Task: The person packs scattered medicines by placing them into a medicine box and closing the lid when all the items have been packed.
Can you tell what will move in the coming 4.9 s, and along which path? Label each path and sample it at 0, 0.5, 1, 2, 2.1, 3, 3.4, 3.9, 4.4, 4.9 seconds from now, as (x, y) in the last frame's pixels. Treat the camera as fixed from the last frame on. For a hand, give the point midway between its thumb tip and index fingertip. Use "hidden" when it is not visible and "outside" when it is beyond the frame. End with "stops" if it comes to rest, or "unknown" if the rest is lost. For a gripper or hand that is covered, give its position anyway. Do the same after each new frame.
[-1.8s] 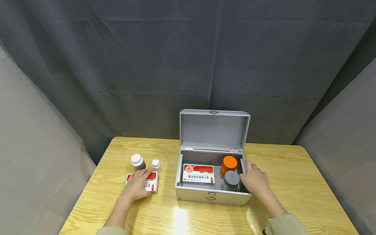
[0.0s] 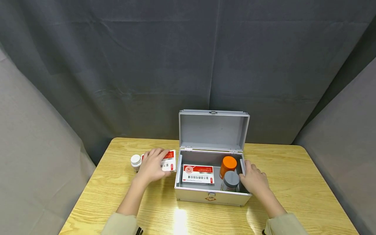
red and white medicine carton: (159, 161) (167, 159) (174, 160) (189, 160) (190, 160) (199, 162) (200, 163) (200, 166) (198, 168) (199, 170)
left hand: (175, 159) (183, 157) (193, 158) (207, 159) (208, 159) (216, 161) (217, 163) (216, 166) (213, 169) (214, 171)

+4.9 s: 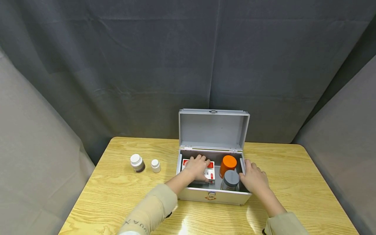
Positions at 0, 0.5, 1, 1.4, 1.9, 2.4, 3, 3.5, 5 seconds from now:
left hand: (214, 170) (213, 170) (212, 170) (212, 171) (213, 171) (213, 164) (198, 158) (182, 153) (165, 161)

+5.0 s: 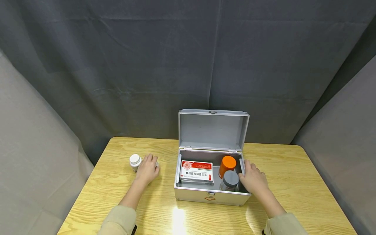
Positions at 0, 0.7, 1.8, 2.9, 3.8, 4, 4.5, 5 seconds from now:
small white pill bottle: (155, 166) (155, 166) (156, 166) (173, 157) (198, 169) (200, 171) (205, 177) (207, 181)
left hand: (164, 161) (164, 161) (164, 161) (180, 151) (205, 167) (206, 170) (211, 174) (213, 177)

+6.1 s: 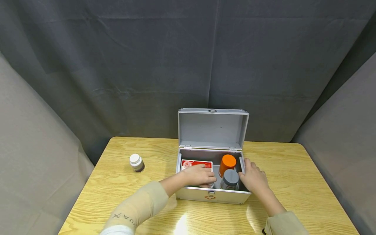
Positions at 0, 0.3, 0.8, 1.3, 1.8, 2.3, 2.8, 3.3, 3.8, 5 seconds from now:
left hand: (216, 182) (217, 182) (218, 182) (216, 183) (217, 183) (218, 175) (209, 168) (199, 162) (188, 155) (154, 150)

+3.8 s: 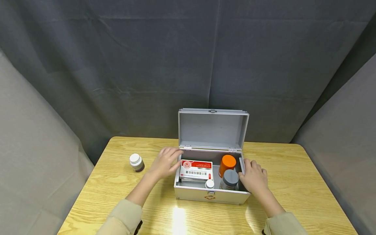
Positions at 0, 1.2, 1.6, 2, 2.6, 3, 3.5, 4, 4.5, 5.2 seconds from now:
dark pill bottle with white cap: (137, 163) (137, 163) (137, 163) (138, 163) (137, 163) (137, 163) (137, 163) (139, 164) (144, 163) (151, 157)
left hand: (188, 155) (154, 149) (148, 151) (146, 153) (145, 155) (146, 155) (146, 155) (148, 156) (153, 155) (160, 149)

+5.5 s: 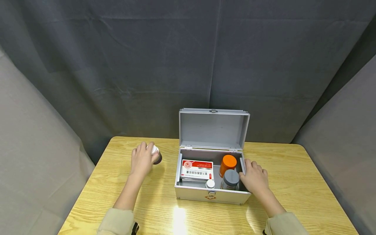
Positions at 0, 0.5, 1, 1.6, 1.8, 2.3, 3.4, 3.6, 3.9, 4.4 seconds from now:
dark pill bottle with white cap: (155, 155) (162, 151) (171, 152) (184, 157) (187, 161) (191, 171) (193, 179) (193, 180) (195, 182) (195, 183)
left hand: (163, 147) (169, 143) (178, 143) (191, 149) (195, 152) (200, 162) (202, 173) (203, 174) (203, 177) (203, 180)

